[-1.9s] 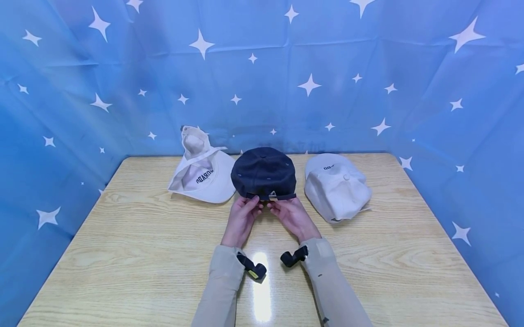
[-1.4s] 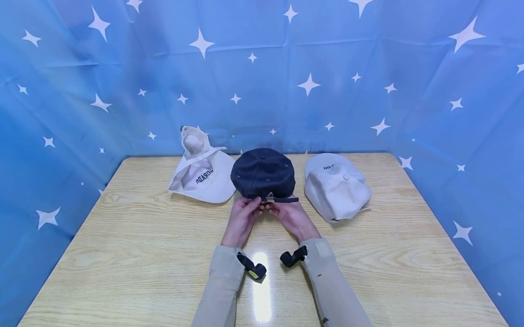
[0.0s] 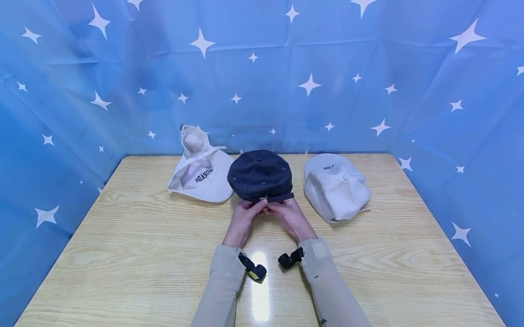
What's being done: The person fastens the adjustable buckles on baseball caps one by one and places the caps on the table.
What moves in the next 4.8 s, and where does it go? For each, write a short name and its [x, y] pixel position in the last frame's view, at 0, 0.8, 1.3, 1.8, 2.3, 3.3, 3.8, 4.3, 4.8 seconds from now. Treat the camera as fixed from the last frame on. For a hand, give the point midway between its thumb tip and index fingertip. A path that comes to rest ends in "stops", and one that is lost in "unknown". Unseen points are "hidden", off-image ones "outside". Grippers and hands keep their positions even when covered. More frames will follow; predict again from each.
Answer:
navy baseball cap: [260, 175] [258, 175] [259, 176] [257, 176] [262, 173] [266, 177] [267, 180] [271, 183] [270, 185]
left hand: [272, 201] [271, 200] [271, 202] [269, 201] [250, 189] [242, 186] [248, 184] [252, 185] [244, 189]
right hand: [274, 201] [272, 201] [272, 202] [272, 203] [282, 193] [295, 184] [300, 182] [307, 179] [306, 180]

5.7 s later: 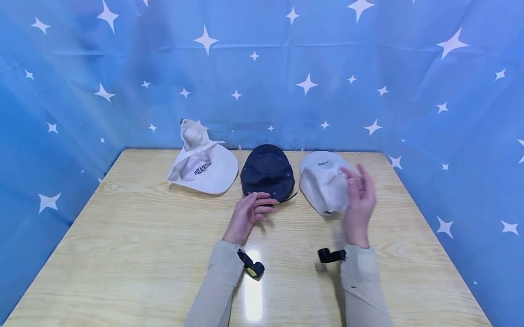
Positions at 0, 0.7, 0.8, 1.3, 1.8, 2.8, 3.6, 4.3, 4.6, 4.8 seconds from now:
white cap with small logo: [325, 183] [322, 181] [321, 181] [321, 180] [314, 184] [311, 183] [313, 184] [316, 181] stops
left hand: [268, 195] [286, 207] [287, 207] [306, 217] [300, 203] [292, 199] [299, 211] [301, 213] [302, 210] [297, 201]
right hand: [361, 173] [360, 194] [357, 193] [339, 187] [316, 200] [300, 201] [305, 199] stops

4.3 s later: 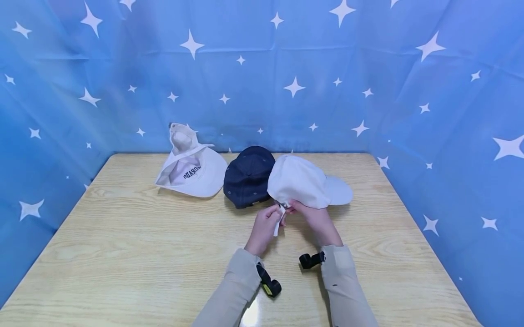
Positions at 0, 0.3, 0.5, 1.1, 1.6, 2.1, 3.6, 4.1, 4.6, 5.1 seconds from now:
left hand: [289, 215] [290, 212] [285, 203] [289, 205] [290, 209] [287, 209] [286, 206] stops
right hand: [296, 201] [295, 201] [295, 198] [297, 199] [312, 196] [313, 197] [314, 196] [313, 195] [308, 196] [301, 200]

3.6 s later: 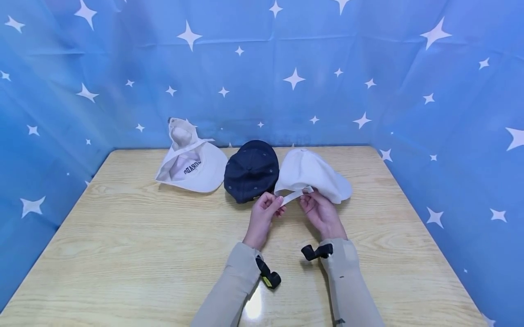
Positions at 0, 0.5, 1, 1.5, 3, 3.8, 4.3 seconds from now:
white cap with small logo: [311, 175] [309, 174] [307, 173] [305, 174] [302, 175] [298, 176] [295, 176]
right hand: [315, 190] [313, 190] [308, 191] [302, 194] [299, 196] [295, 198] [289, 202]

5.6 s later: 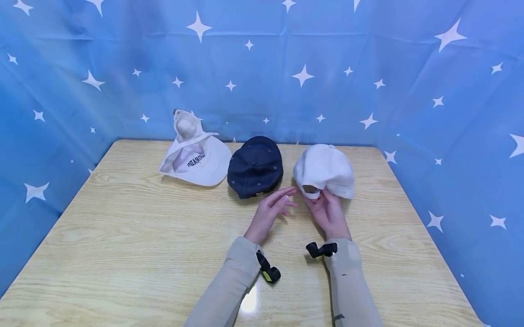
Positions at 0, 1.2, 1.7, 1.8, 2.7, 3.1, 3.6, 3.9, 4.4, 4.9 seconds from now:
left hand: [296, 193] [300, 196] [292, 203] [288, 205] [195, 182] [195, 178] [196, 180] [187, 182] [182, 187] [177, 185]
right hand: [326, 183] [339, 183] [366, 182] [368, 178] [282, 162] [258, 172] [236, 184] [231, 189] stops

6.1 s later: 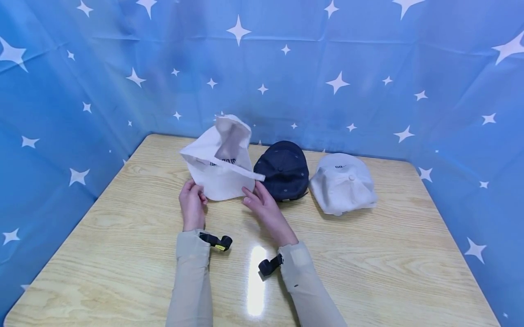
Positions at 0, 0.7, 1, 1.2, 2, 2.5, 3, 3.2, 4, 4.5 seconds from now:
white cap with large black lettering: [220, 159] [218, 156] [218, 162] [218, 165] [218, 182] [213, 176] [221, 173] stops
left hand: [208, 183] [202, 177] [201, 177] [200, 177] [194, 178] [184, 173] [203, 172] [217, 179] stops
right hand: [256, 188] [255, 188] [255, 189] [256, 188] [255, 199] [259, 194] [250, 198] [250, 197] [258, 195] [259, 195]

